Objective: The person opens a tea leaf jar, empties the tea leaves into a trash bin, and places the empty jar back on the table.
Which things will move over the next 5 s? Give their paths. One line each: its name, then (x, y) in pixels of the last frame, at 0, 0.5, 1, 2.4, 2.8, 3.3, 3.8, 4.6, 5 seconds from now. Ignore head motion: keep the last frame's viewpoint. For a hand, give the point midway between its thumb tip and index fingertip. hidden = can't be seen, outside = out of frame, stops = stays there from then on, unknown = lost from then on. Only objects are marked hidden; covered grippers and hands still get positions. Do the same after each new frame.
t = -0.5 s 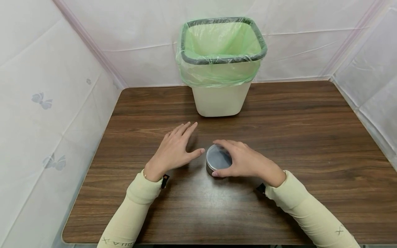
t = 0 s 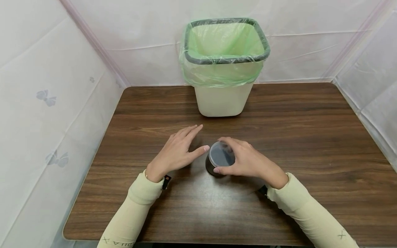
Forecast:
clear plastic jar of tea leaves: (219, 162) (221, 156) (222, 152) (220, 145) (220, 145) (221, 148) stops
clear round jar lid: (223, 154) (225, 148) (227, 146) (227, 140) (228, 140) (229, 141) (230, 142) stops
left hand: (200, 136) (205, 140) (208, 144) (219, 144) (221, 146) (223, 146) (223, 148) (222, 152) (223, 152)
right hand: (212, 155) (214, 149) (216, 144) (217, 139) (217, 137) (217, 134) (219, 137) (219, 142) (219, 141)

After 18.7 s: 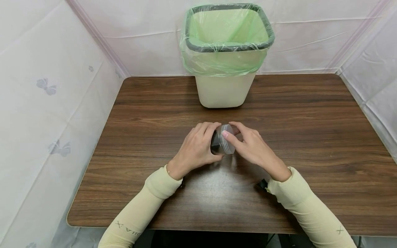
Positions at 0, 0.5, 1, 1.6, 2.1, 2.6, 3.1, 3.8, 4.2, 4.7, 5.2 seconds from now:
clear round jar lid: (228, 139) (229, 139) (230, 139) (232, 138) (232, 138) (232, 139) (234, 139) (237, 140) (237, 142) (237, 144) (235, 146)
right hand: (222, 127) (220, 131) (221, 132) (222, 132) (223, 132) (225, 131) (227, 132) (229, 135) (230, 136) (231, 138) (229, 141)

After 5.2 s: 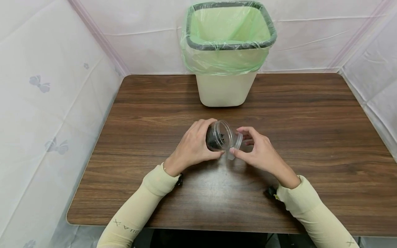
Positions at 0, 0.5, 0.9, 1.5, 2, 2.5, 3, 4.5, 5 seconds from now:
clear plastic jar of tea leaves: (218, 136) (218, 136) (218, 136) (219, 136) (219, 135) (218, 134) (219, 132) (217, 122) (215, 119)
clear round jar lid: (236, 146) (235, 150) (238, 152) (239, 157) stops
left hand: (215, 137) (215, 137) (215, 138) (216, 138) (215, 136) (214, 135) (215, 134) (213, 124) (211, 120)
right hand: (230, 141) (230, 146) (234, 148) (236, 154) (235, 155) (233, 151) (235, 143) (247, 113) (249, 104)

